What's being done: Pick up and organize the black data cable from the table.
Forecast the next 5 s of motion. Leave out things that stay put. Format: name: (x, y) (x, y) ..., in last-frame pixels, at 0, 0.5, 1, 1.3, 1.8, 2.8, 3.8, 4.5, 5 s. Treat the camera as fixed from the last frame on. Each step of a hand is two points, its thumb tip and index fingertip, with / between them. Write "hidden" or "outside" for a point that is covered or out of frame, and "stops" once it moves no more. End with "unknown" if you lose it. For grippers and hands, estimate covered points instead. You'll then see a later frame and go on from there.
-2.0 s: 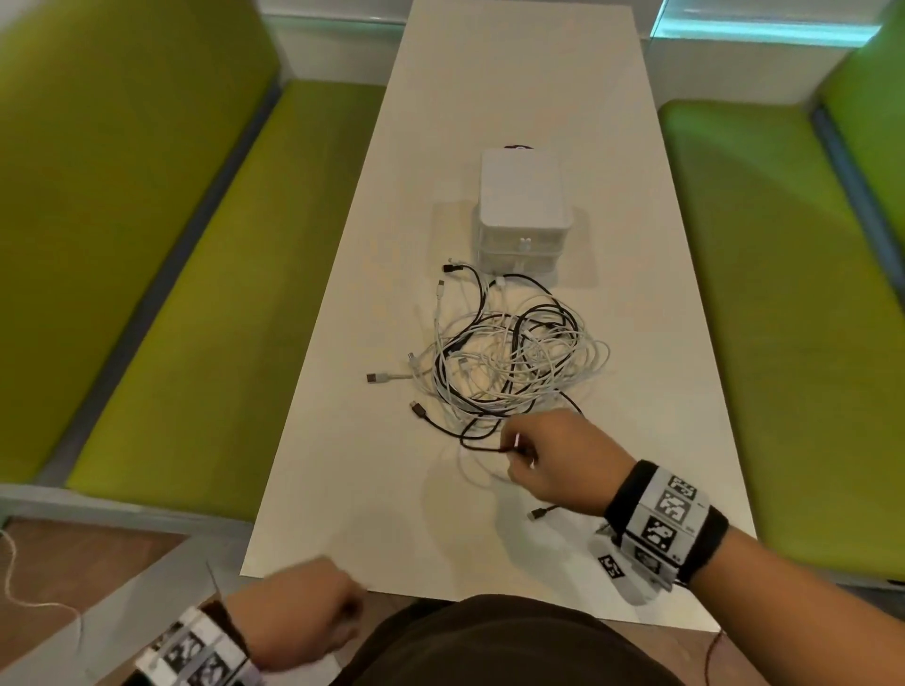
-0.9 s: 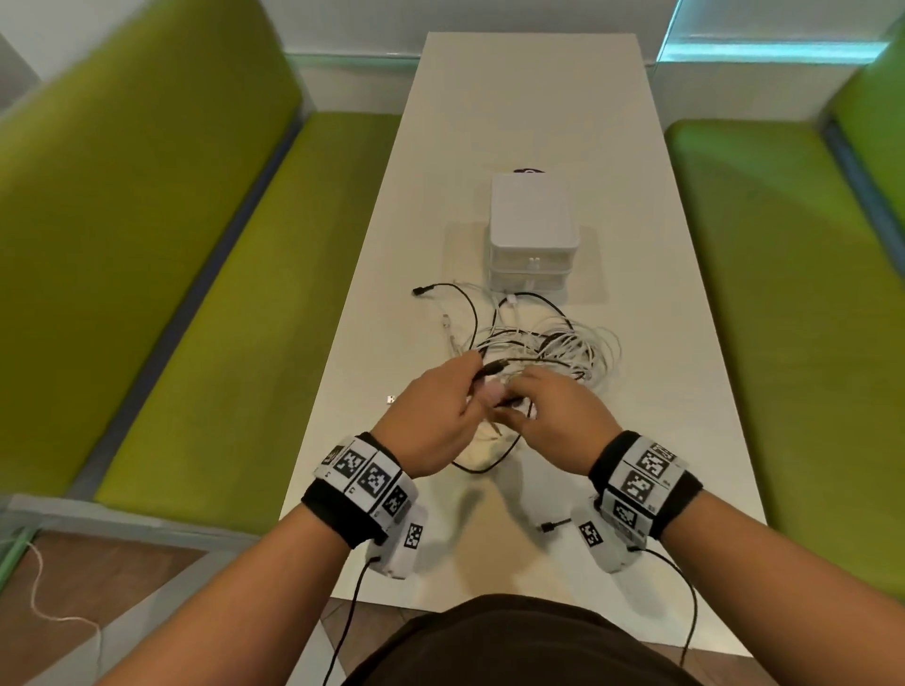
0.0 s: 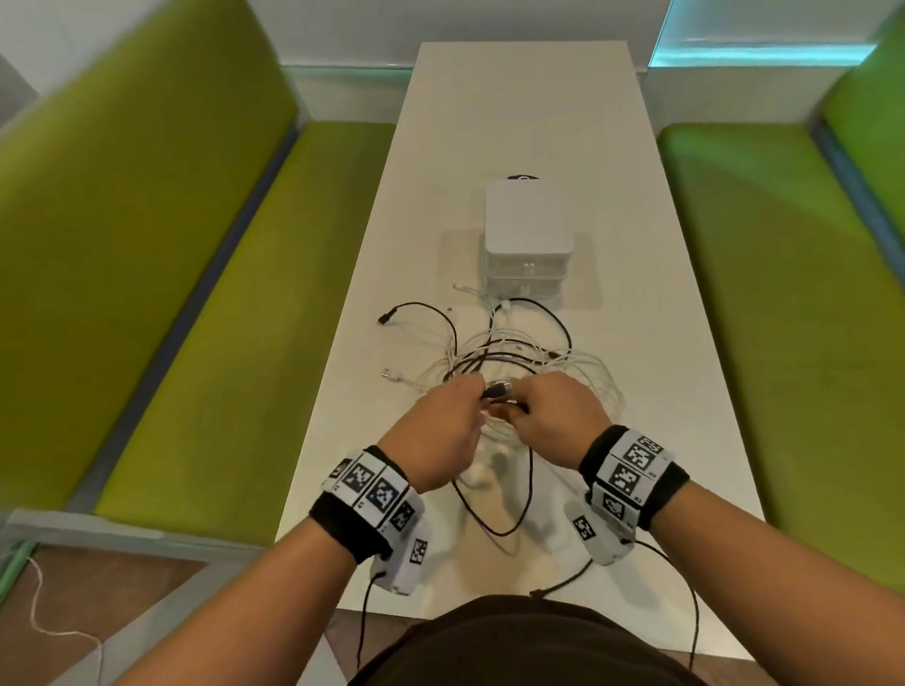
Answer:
black data cable: (495, 395) (486, 382) (465, 382) (461, 381) (494, 377) (482, 386) (485, 371) (483, 375) (472, 352)
black data cable: (450, 322) (453, 317) (456, 312) (459, 316) (454, 314) (448, 325) (453, 325) (492, 340) (504, 330)
tangle of white cables: (530, 368) (518, 375) (514, 371) (510, 367) (528, 367) (524, 369) (505, 382) (524, 372) (529, 359)
left hand: (478, 412)/(480, 405) (487, 382)/(476, 377) (438, 365)/(416, 376) (400, 384)/(391, 389) (484, 375)/(473, 380) (452, 391)/(464, 393) (475, 384)/(475, 390) (475, 394)/(467, 357) (463, 374)/(452, 365)
right hand: (492, 404)/(489, 405) (522, 406)/(507, 401) (497, 394)/(503, 403) (530, 379)/(528, 390) (516, 412)/(524, 412) (506, 400)/(498, 386) (505, 383)/(503, 376) (505, 378)/(523, 393) (513, 394)/(493, 366)

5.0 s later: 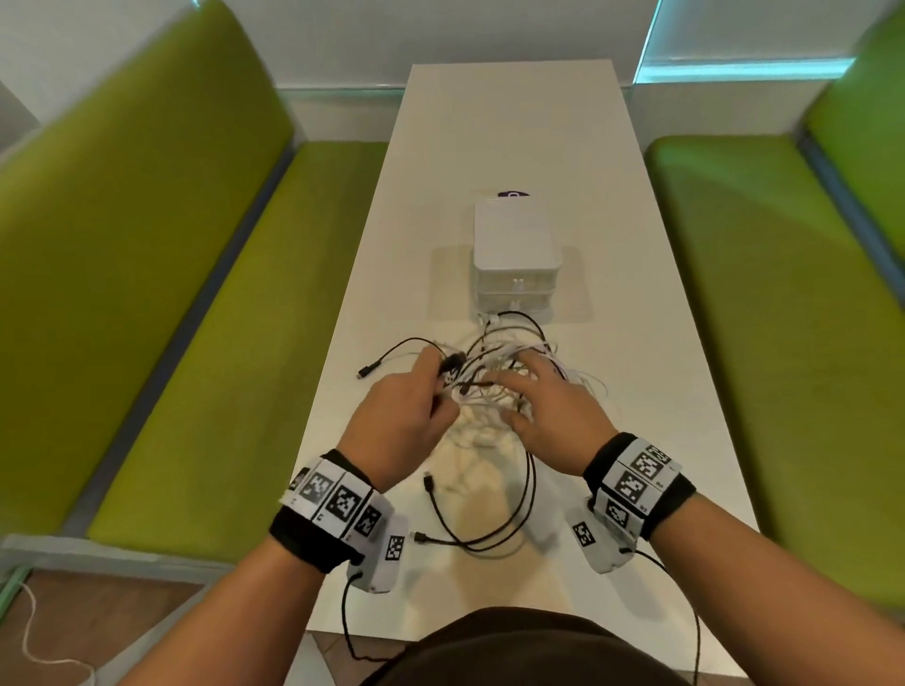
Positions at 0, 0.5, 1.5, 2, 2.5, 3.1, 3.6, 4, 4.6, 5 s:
black data cable: (460, 371) (446, 355) (418, 378) (404, 363) (439, 366) (480, 373) (432, 380) (401, 365) (442, 387) (350, 404)
black data cable: (481, 354) (480, 377) (461, 386) (506, 534) (478, 381) (517, 510) (464, 398) (515, 516) (480, 364) (475, 408)
tangle of white cables: (506, 382) (488, 409) (477, 416) (486, 436) (498, 419) (489, 415) (489, 410) (483, 420) (496, 407) (501, 395)
left hand: (450, 393)/(439, 385) (426, 381)/(413, 358) (393, 387)/(385, 377) (476, 404)/(474, 392) (446, 369)/(410, 381) (488, 383)/(469, 383) (400, 378)/(395, 376) (480, 384)/(466, 372) (439, 371)/(408, 375) (325, 353)/(302, 353)
right hand: (502, 410)/(482, 383) (524, 372)/(515, 375) (493, 394)/(507, 402) (492, 403)/(483, 406) (522, 355)/(537, 374) (498, 388)/(499, 385) (501, 372)/(497, 374) (489, 384)/(485, 387) (516, 398)/(507, 394) (531, 389)/(538, 394)

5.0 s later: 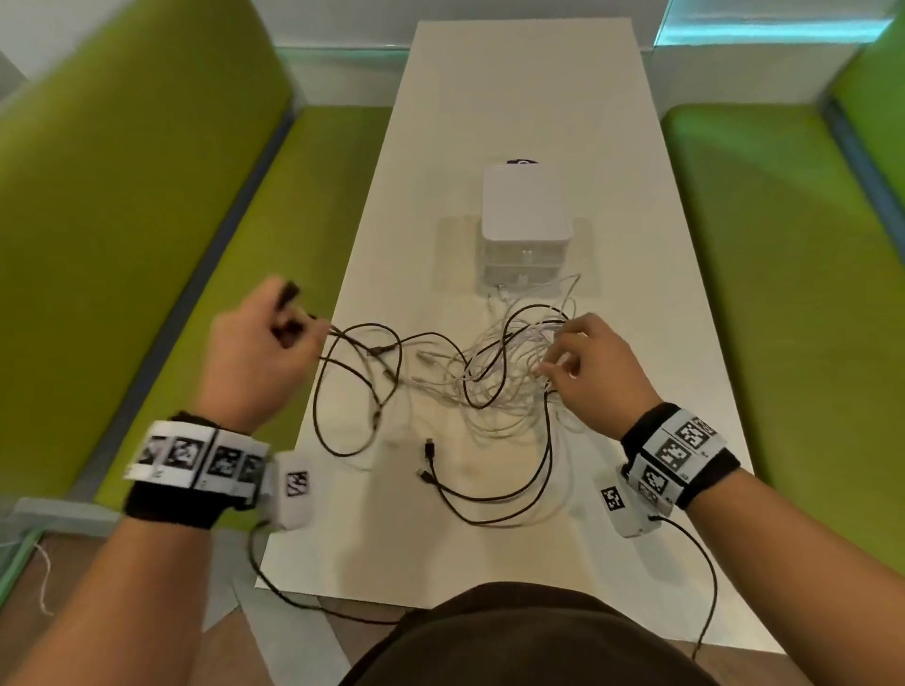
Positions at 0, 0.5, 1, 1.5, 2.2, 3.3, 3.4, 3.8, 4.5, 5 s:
black data cable: (353, 375) (296, 394) (378, 388) (314, 424) (321, 425) (313, 412) (313, 414) (332, 417) hidden hidden
black data cable: (481, 382) (482, 395) (466, 415) (467, 401) (485, 412) (486, 386) (478, 386) (489, 378) (462, 360) (467, 368)
black data cable: hidden (487, 513) (487, 513) (487, 513) (487, 513) (497, 504) (496, 507) (493, 505) (491, 480) (498, 494)
tangle of white cables: (509, 368) (539, 371) (539, 371) (539, 371) (539, 371) (507, 390) (501, 397) (517, 403) (494, 367) (498, 395)
left hand: (328, 322)/(304, 321) (215, 404)/(216, 413) (376, 401)/(360, 405) (451, 356)/(479, 367) (477, 385)/(457, 384) (446, 359)/(423, 375) (434, 382)/(409, 389) (488, 397)/(481, 390) (426, 351)/(385, 365) (424, 374)/(425, 356)
right hand: (539, 363)/(545, 368) (513, 516)/(517, 511) (483, 438)/(468, 446) (494, 437)/(480, 449) (503, 417)/(512, 426) (524, 396)/(554, 411) (525, 383)/(537, 399) (489, 383)/(482, 396) (505, 386)/(502, 376) (504, 361)/(504, 369)

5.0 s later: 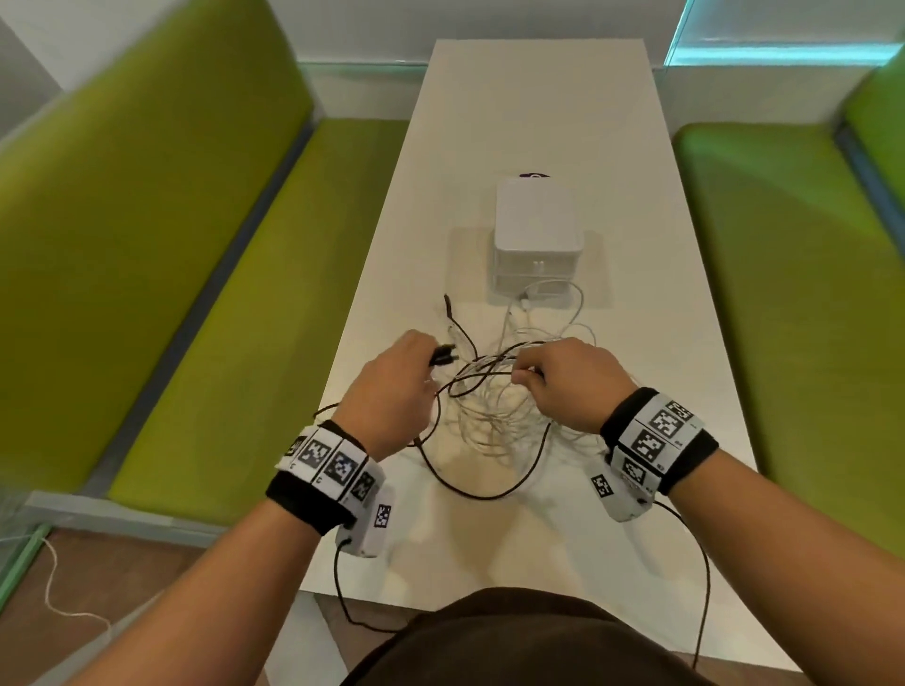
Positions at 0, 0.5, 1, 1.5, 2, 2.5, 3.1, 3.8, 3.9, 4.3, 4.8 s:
black data cable: (478, 373) (486, 351) (492, 359) (477, 341) (441, 348) (469, 344) (482, 352) (478, 339) (470, 343) (307, 415) (344, 334)
black data cable: (512, 487) (507, 464) (497, 457) (497, 461) (494, 454) (497, 461) (498, 459) (505, 421) (499, 431) (507, 434) (510, 432)
tangle of white cables: (509, 399) (521, 378) (511, 403) (501, 397) (505, 389) (504, 412) (513, 415) (506, 392) (509, 395) (528, 402) (517, 404)
left hand: (436, 378)/(437, 360) (451, 336)/(427, 341) (495, 377)/(486, 368) (436, 331)/(433, 338) (381, 347)/(389, 356) (481, 357)/(472, 356) (504, 369)/(486, 347) (436, 345)/(434, 348) (428, 356)/(423, 363) (276, 363)/(280, 347) (359, 366)/(334, 350)
right hand: (514, 367)/(514, 376) (537, 362)/(537, 365) (505, 361)/(494, 365) (495, 354)/(534, 378) (512, 347)/(531, 368) (498, 355)/(493, 362) (505, 361)/(499, 362) (526, 353)/(531, 371) (528, 345)/(529, 351) (586, 355)/(579, 356) (551, 373)/(551, 368)

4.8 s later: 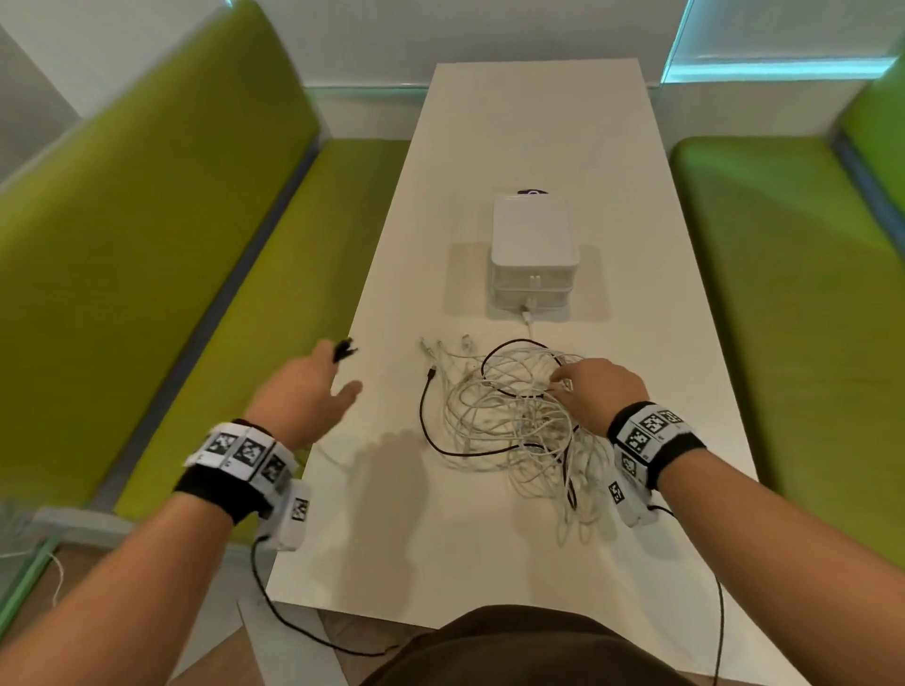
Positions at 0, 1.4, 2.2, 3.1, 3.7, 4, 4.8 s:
black data cable: (344, 349) (491, 378) (475, 344) (443, 323) (458, 374) (457, 347) (479, 379)
black data cable: (509, 446) (509, 476) (493, 478) (482, 366) (472, 402) (484, 381) (491, 396)
tangle of white cables: (516, 417) (513, 460) (495, 471) (507, 465) (515, 477) (518, 473) (514, 438)
left hand: (358, 381)/(334, 365) (495, 395)/(504, 404) (479, 349)/(490, 358) (446, 348)/(436, 331) (451, 394)/(443, 388) (468, 369)/(461, 361) (466, 397)/(469, 387)
right hand: (549, 386)/(550, 381) (507, 393)/(503, 374) (456, 413)/(466, 412) (497, 382)/(516, 401) (491, 387)/(494, 399) (486, 387)/(510, 399) (504, 390)/(497, 398)

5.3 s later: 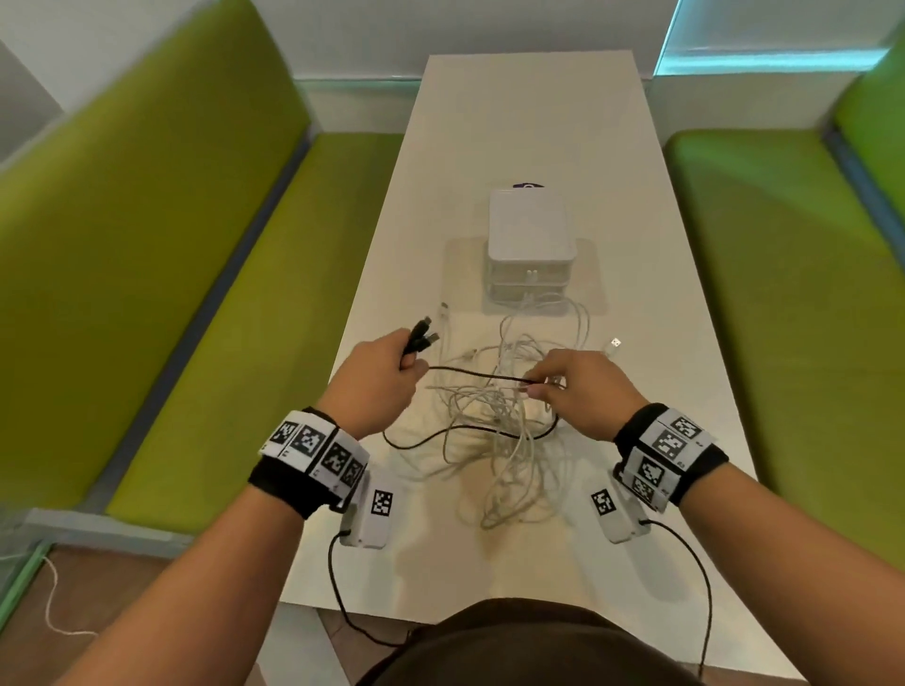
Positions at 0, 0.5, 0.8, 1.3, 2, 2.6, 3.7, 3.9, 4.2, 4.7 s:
black data cable: (420, 338) (479, 348) (424, 310) (457, 345) (445, 345) (407, 356) (418, 376) (444, 367) (464, 366) (454, 372)
black data cable: (481, 375) (512, 381) (488, 352) (490, 370) (486, 394) (477, 378) hidden hidden hidden hidden
tangle of white cables: (512, 424) (506, 435) (510, 425) (522, 443) (527, 447) (524, 437) (539, 403) (535, 417) (553, 415) (557, 402)
left hand: (420, 359)/(418, 366) (499, 372)/(480, 372) (437, 328)/(437, 326) (453, 366)/(444, 360) (444, 368)/(435, 364) (429, 379)/(389, 383) (416, 381)/(409, 402) (450, 381)/(451, 395) (473, 355)/(484, 378) (459, 366)/(474, 375)
right hand: (526, 387)/(522, 387) (510, 400)/(515, 393) (555, 393)/(535, 387) (522, 381)/(520, 391) (517, 390)/(524, 398) (528, 371)/(566, 394) (478, 419)/(496, 443) (523, 356)/(511, 377) (502, 395)/(493, 398) (499, 446)/(490, 451)

